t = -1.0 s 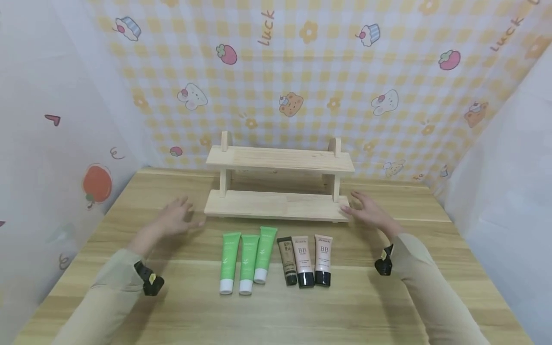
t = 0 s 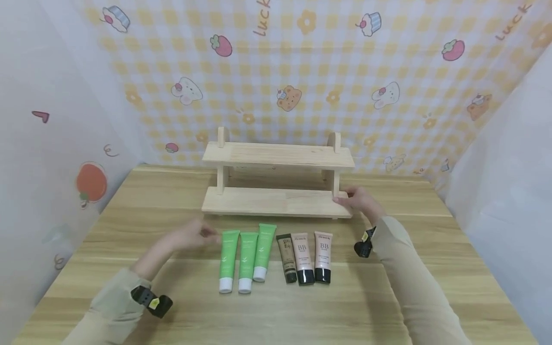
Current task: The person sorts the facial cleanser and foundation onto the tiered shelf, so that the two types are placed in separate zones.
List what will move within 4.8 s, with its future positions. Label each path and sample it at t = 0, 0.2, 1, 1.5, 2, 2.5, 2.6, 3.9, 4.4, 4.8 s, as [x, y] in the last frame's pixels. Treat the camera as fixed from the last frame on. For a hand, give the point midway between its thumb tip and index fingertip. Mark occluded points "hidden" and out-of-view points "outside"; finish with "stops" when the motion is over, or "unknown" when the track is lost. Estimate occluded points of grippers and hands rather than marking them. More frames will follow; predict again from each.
green facial cleanser tube: [229, 260] [229, 260] [231, 260] [230, 260] [230, 250] [236, 235] [238, 232] [275, 197] [285, 194] [290, 187]
left hand: [216, 242] [220, 248] [227, 260] [226, 261] [227, 252] [233, 233] [236, 229] [273, 196] [283, 191] [290, 185]

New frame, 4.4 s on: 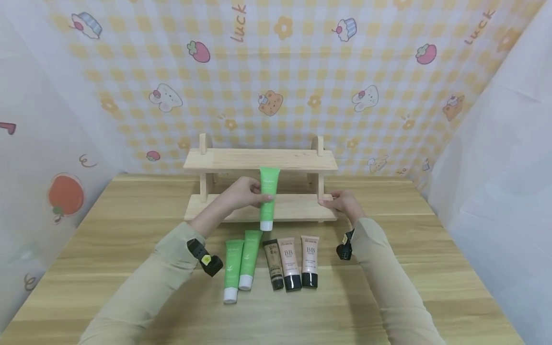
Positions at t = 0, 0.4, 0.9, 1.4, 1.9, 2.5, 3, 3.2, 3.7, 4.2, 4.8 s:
green facial cleanser tube: [268, 198] [274, 192] [278, 178] [279, 172] [279, 164] [289, 148] [296, 138] [298, 137] [302, 137] stops
left hand: [266, 196] [273, 189] [276, 178] [276, 170] [278, 162] [288, 147] [295, 137] [296, 134] [301, 135] [304, 137] [294, 144]

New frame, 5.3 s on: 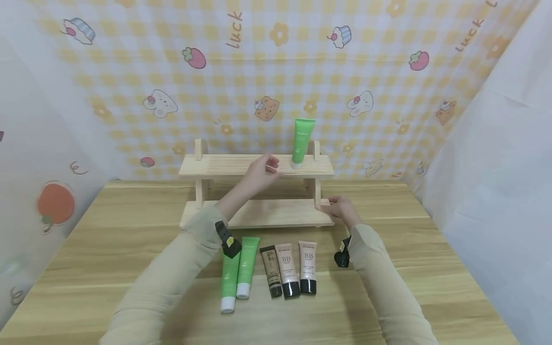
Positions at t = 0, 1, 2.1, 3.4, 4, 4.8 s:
green facial cleanser tube: [230, 278] [230, 278] [230, 278] [231, 276] [228, 270] [236, 248]
left hand: [278, 168] [238, 204] [218, 249] [226, 274] [226, 270] [231, 243]

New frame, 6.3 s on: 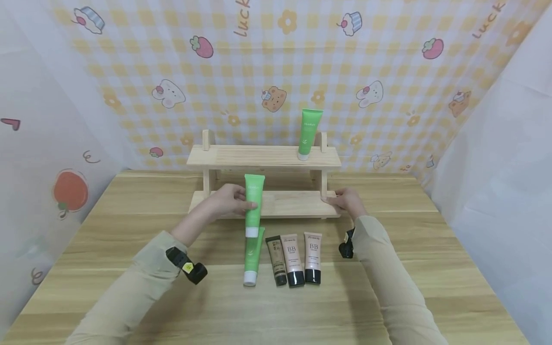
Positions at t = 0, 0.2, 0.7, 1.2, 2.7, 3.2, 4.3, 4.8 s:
green facial cleanser tube: [254, 204] [254, 200] [257, 192] [260, 182] [260, 142] [263, 133] stops
left hand: [248, 200] [250, 196] [252, 187] [256, 179] [255, 140] [258, 129] [263, 133] [261, 142]

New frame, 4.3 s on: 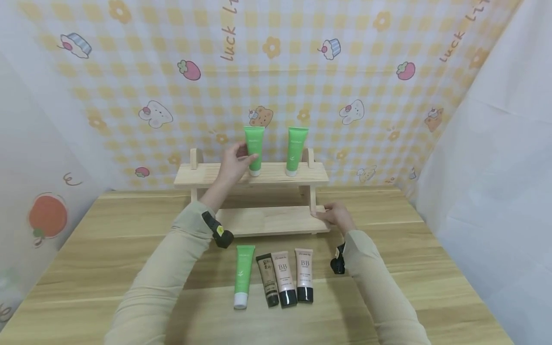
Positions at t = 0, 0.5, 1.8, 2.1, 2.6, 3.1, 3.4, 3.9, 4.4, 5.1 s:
left hand: [250, 149] [249, 158] [249, 189] [246, 197] [240, 217] [238, 236] [235, 251] [234, 266] [240, 276] [244, 281]

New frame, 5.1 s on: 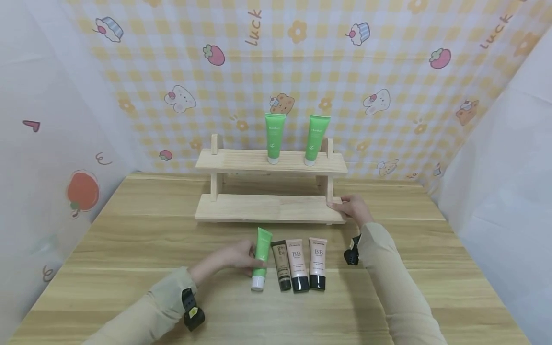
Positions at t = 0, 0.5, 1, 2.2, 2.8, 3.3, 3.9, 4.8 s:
green facial cleanser tube: [261, 259] [260, 258] [257, 256] [250, 222] [242, 202] [235, 187] [229, 170] [218, 142]
left hand: [259, 266] [257, 266] [253, 264] [245, 229] [237, 207] [231, 193] [225, 177] [213, 149]

